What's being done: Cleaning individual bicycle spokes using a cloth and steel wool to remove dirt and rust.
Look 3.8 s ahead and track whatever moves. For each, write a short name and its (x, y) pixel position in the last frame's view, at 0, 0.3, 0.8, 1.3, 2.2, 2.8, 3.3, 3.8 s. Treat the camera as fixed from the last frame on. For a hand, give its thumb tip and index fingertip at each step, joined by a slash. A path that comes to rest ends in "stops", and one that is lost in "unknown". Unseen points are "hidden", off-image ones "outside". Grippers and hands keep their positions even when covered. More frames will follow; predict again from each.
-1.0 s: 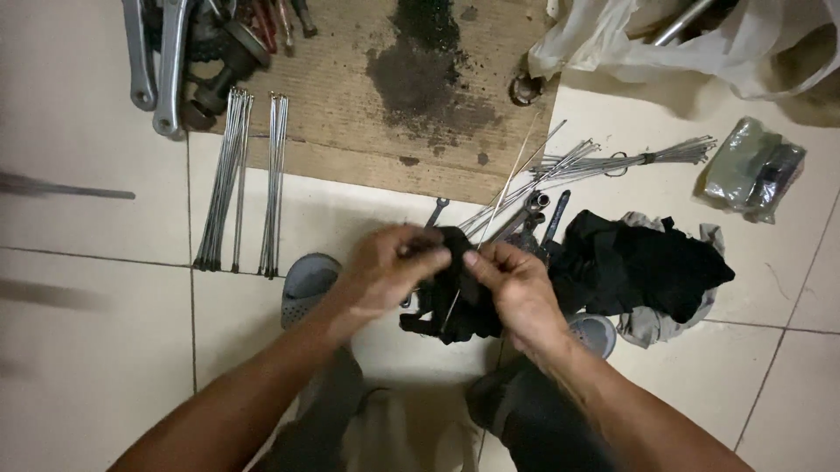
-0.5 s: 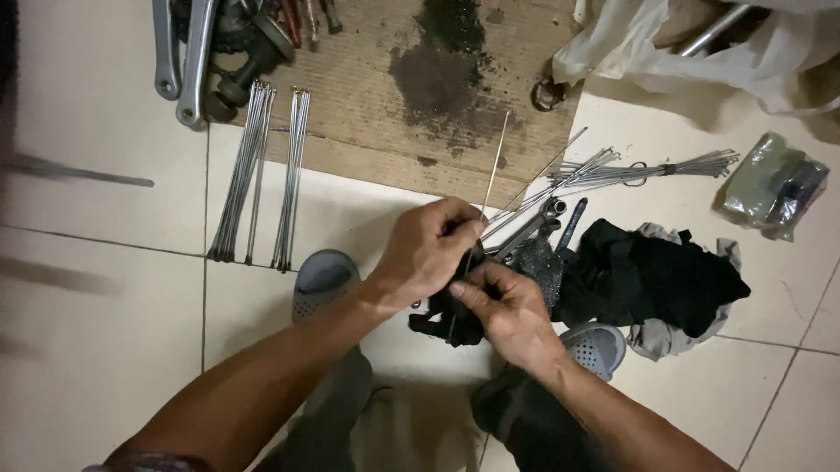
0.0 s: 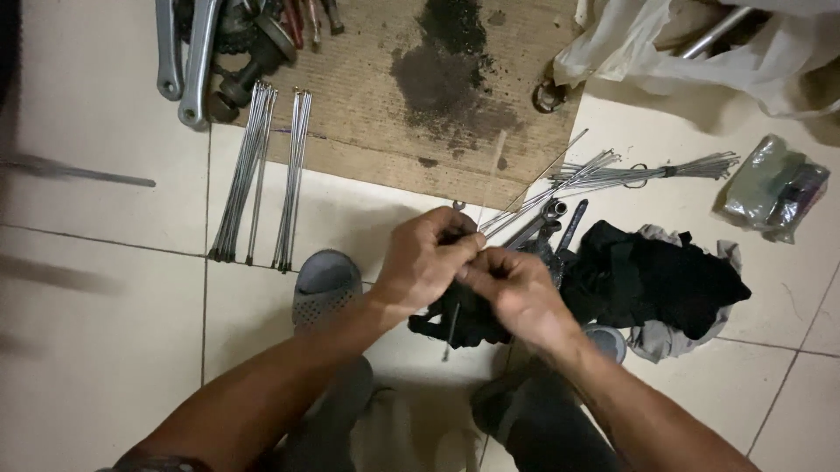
thin metal bicycle spoke: (478, 236) (449, 179) (434, 185) (432, 176) (447, 180) (443, 187) (444, 183) (437, 184)
small black cleaning cloth: (466, 286) (453, 266) (450, 275) (466, 273) (474, 268) (474, 273) (480, 273) (470, 274)
left hand: (482, 231)/(474, 227) (454, 183)/(454, 182) (430, 142)/(432, 131) (394, 100)/(397, 93) (419, 125)/(427, 102) (411, 127)/(429, 119) (409, 129)/(414, 111) (408, 125)/(424, 111)
right hand: (457, 275)/(465, 286) (448, 289)/(455, 299) (459, 302)/(462, 297) (484, 261)/(484, 265) (486, 234)/(532, 268) (481, 244)/(526, 279) (490, 236)/(498, 264) (479, 246)/(480, 273)

